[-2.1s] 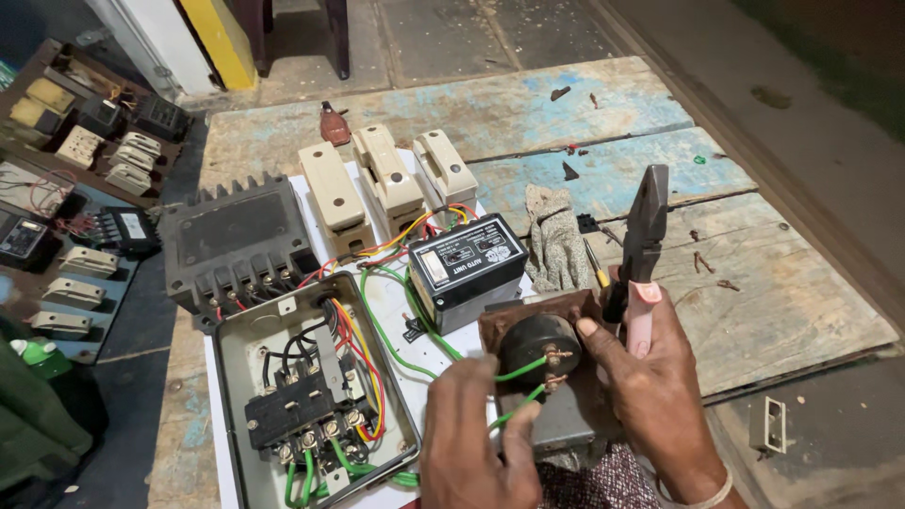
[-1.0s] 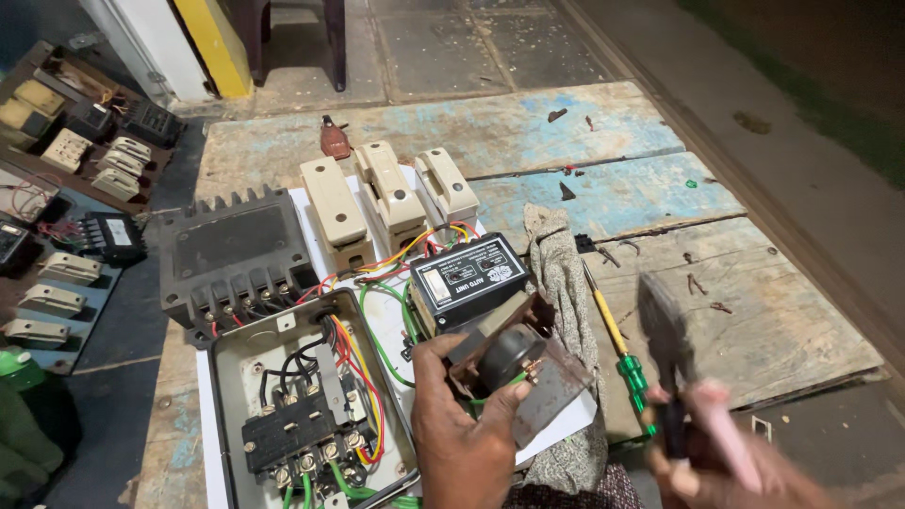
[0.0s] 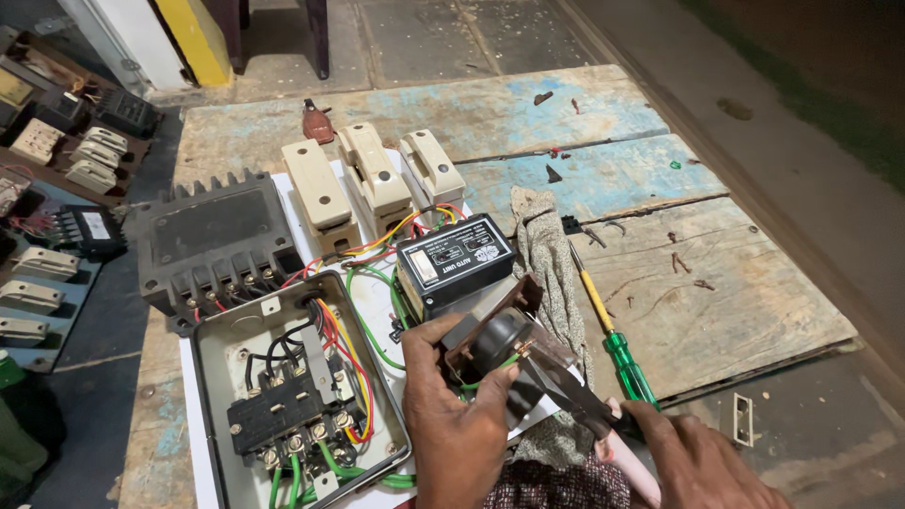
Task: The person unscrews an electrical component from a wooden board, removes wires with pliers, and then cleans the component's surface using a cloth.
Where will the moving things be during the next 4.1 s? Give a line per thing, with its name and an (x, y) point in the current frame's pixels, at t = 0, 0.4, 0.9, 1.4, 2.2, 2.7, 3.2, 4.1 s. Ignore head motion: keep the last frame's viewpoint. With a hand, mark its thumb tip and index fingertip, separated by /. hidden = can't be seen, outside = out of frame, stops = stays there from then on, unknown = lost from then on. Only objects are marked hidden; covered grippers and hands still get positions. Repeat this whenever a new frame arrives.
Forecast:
pink-handled pliers: (608, 424) (613, 421) (611, 453) (616, 426) (612, 430) (614, 436) (612, 427) (618, 435)
left hand: (510, 366)/(468, 327) (511, 369)/(466, 328) (514, 370)/(473, 327) (510, 367)/(464, 329) (508, 367)/(467, 330) (509, 365)/(463, 325) (513, 370)/(467, 327) (506, 375)/(469, 309)
right hand: (637, 483)/(639, 403) (653, 482)/(657, 406) outside/(592, 432) (646, 486)/(645, 393) (633, 489)/(622, 450) (626, 479)/(607, 427) (642, 502)/(649, 395) outside/(655, 411)

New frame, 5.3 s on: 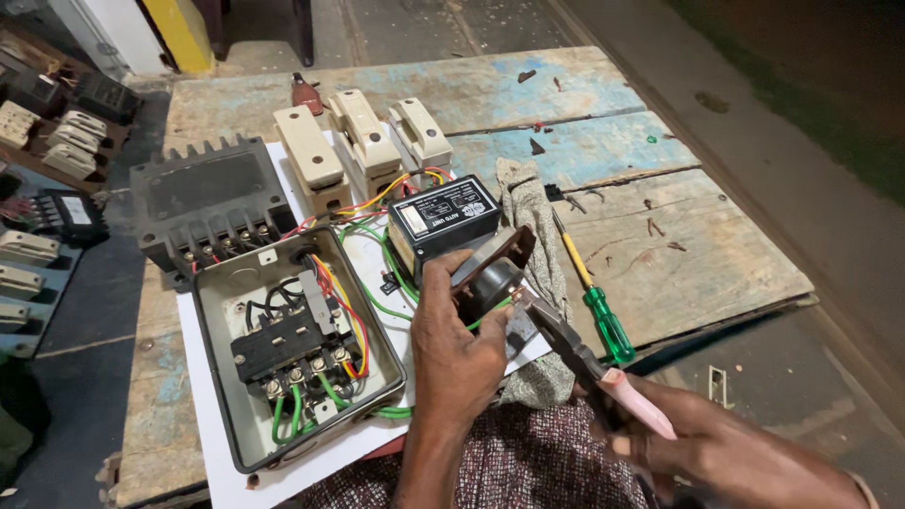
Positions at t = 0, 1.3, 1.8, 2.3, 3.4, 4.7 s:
right hand: (633, 443)/(635, 404) (607, 432)/(606, 376) (632, 443)/(603, 432) (620, 421)/(639, 355) (618, 428)/(626, 376) (617, 432)/(619, 354)

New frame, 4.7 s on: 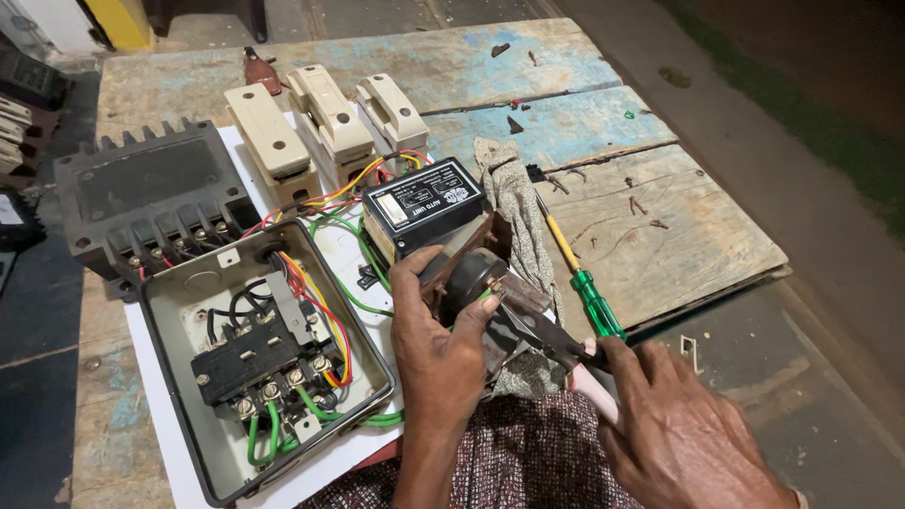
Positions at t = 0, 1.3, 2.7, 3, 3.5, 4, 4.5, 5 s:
pink-handled pliers: (584, 366) (581, 371) (575, 377) (570, 380) (576, 378) (573, 382) (573, 381) (588, 389)
left hand: (493, 298)/(451, 254) (494, 298)/(453, 256) (492, 299)/(450, 255) (490, 298)/(449, 251) (489, 299)/(449, 255) (494, 296)/(450, 248) (488, 330)/(432, 253) (479, 321)/(429, 256)
right hand: (611, 426)/(609, 345) (607, 438)/(607, 357) (589, 439)/(599, 364) (597, 446)/(592, 385) (598, 453)/(582, 406) (579, 439)/(589, 355) (591, 443)/(591, 381) (618, 442)/(589, 398)

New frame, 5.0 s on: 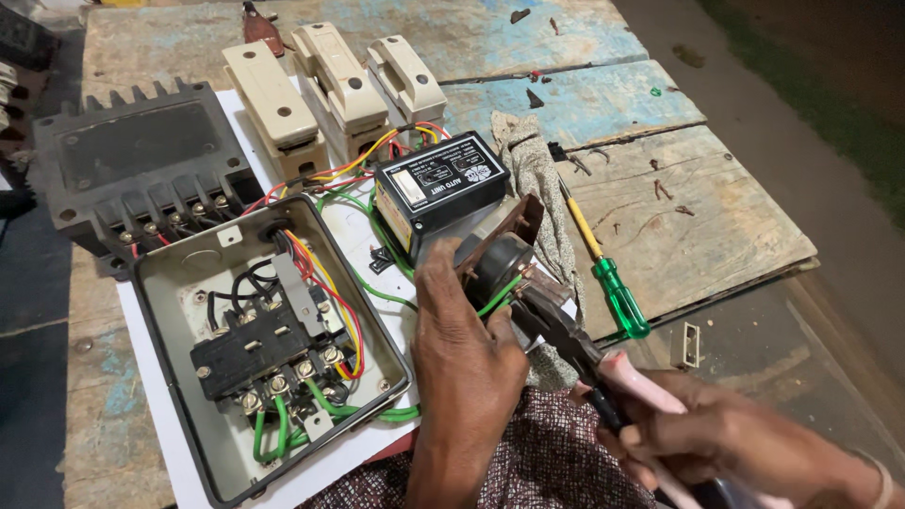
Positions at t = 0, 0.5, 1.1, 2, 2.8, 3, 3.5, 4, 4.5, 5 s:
pink-handled pliers: (608, 379) (599, 374) (596, 368) (601, 367) (606, 374) (598, 376) (682, 230) (660, 215) stops
analog meter in rusty bracket: (502, 262) (502, 260) (500, 260) (502, 261) (503, 259) (496, 264) (498, 263) (499, 256) (497, 270) (488, 275)
left hand: (500, 308)/(449, 238) (502, 310)/(446, 237) (509, 303)/(445, 235) (508, 305)/(449, 237) (507, 305)/(451, 236) (502, 299)/(441, 234) (505, 284)/(436, 232) (510, 277)/(425, 230) (484, 323)/(368, 250) (460, 376)/(405, 348)
right hand: (641, 436)/(607, 388) (635, 455)/(603, 393) (626, 437)/(622, 362) (636, 438)/(617, 369) (625, 429)/(605, 384) (646, 443)/(602, 382) (678, 261)/(693, 222) (619, 212)/(576, 226) (542, 285)/(512, 261) (553, 283)/(526, 229)

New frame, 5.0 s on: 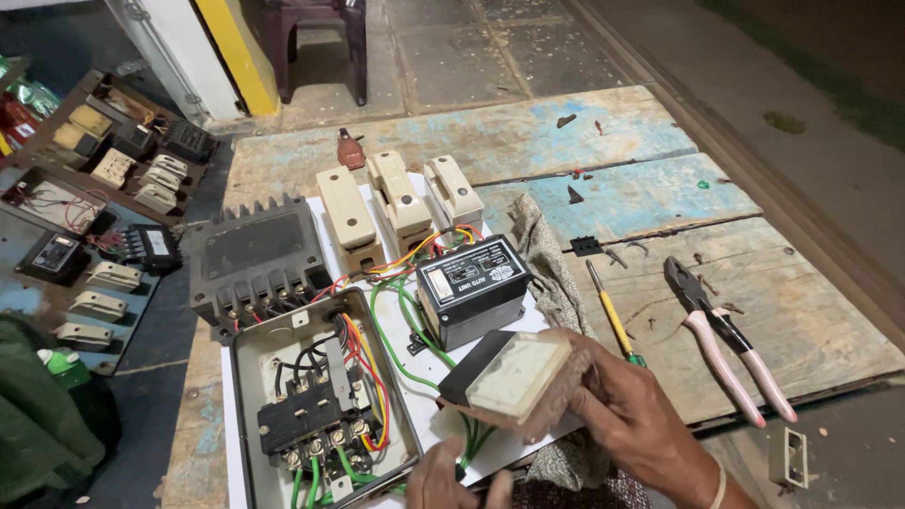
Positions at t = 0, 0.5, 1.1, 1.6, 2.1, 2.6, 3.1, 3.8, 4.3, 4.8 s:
analog meter in rusty bracket: (513, 379) (514, 397) (510, 395) (541, 404) (539, 402) (524, 394) (526, 394) (519, 400) (526, 397) (526, 393)
small rusty screw: (651, 322) (651, 322) (651, 322) (651, 322) (651, 322) (651, 322) (651, 322) hidden hidden (605, 372)
left hand: (500, 470)/(448, 435) (509, 430)/(456, 384) (498, 437)/(450, 381) (553, 439)/(524, 322) (549, 453)/(528, 325) (529, 448)/(496, 315) (542, 448)/(498, 313) (533, 446)/(496, 317) (535, 443)/(500, 318) (532, 459)/(498, 319)
right hand: (574, 393)/(550, 338) (570, 415)/(563, 358) (551, 435)/(562, 364) (565, 433)/(570, 371) (613, 433)/(637, 356) (607, 423)/(629, 362) (603, 419)/(616, 361) (717, 328)/(713, 311) (669, 328)/(669, 314) (626, 375)/(614, 373)

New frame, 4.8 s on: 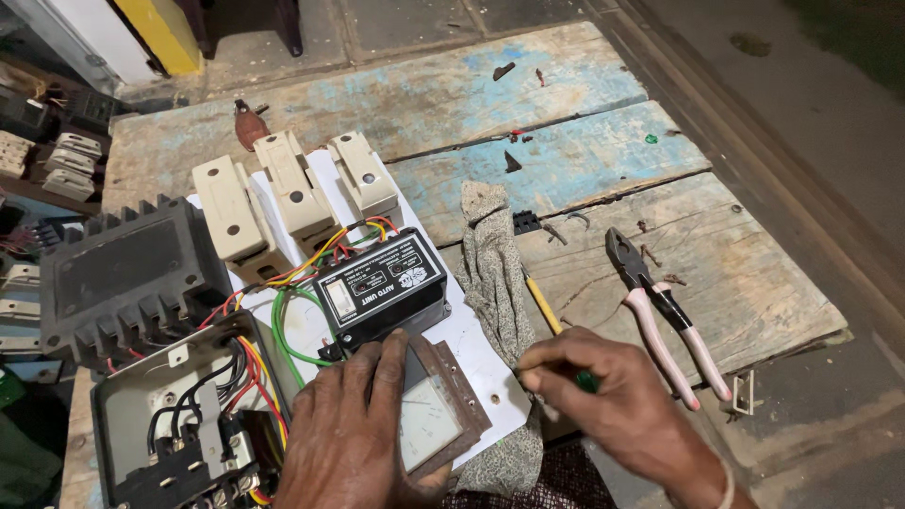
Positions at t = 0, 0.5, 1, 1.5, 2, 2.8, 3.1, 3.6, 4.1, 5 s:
small rusty screw: (518, 372) (467, 398) (464, 400) hidden hidden hidden hidden hidden hidden hidden
right hand: (533, 381)/(522, 377) (484, 405)/(479, 394) (480, 415)/(472, 393) (482, 422)/(473, 395) (483, 424)/(472, 398) (487, 432)/(474, 407) (490, 428)/(472, 404) (493, 427)/(473, 404) (492, 426)/(476, 404) (500, 432)/(486, 412)

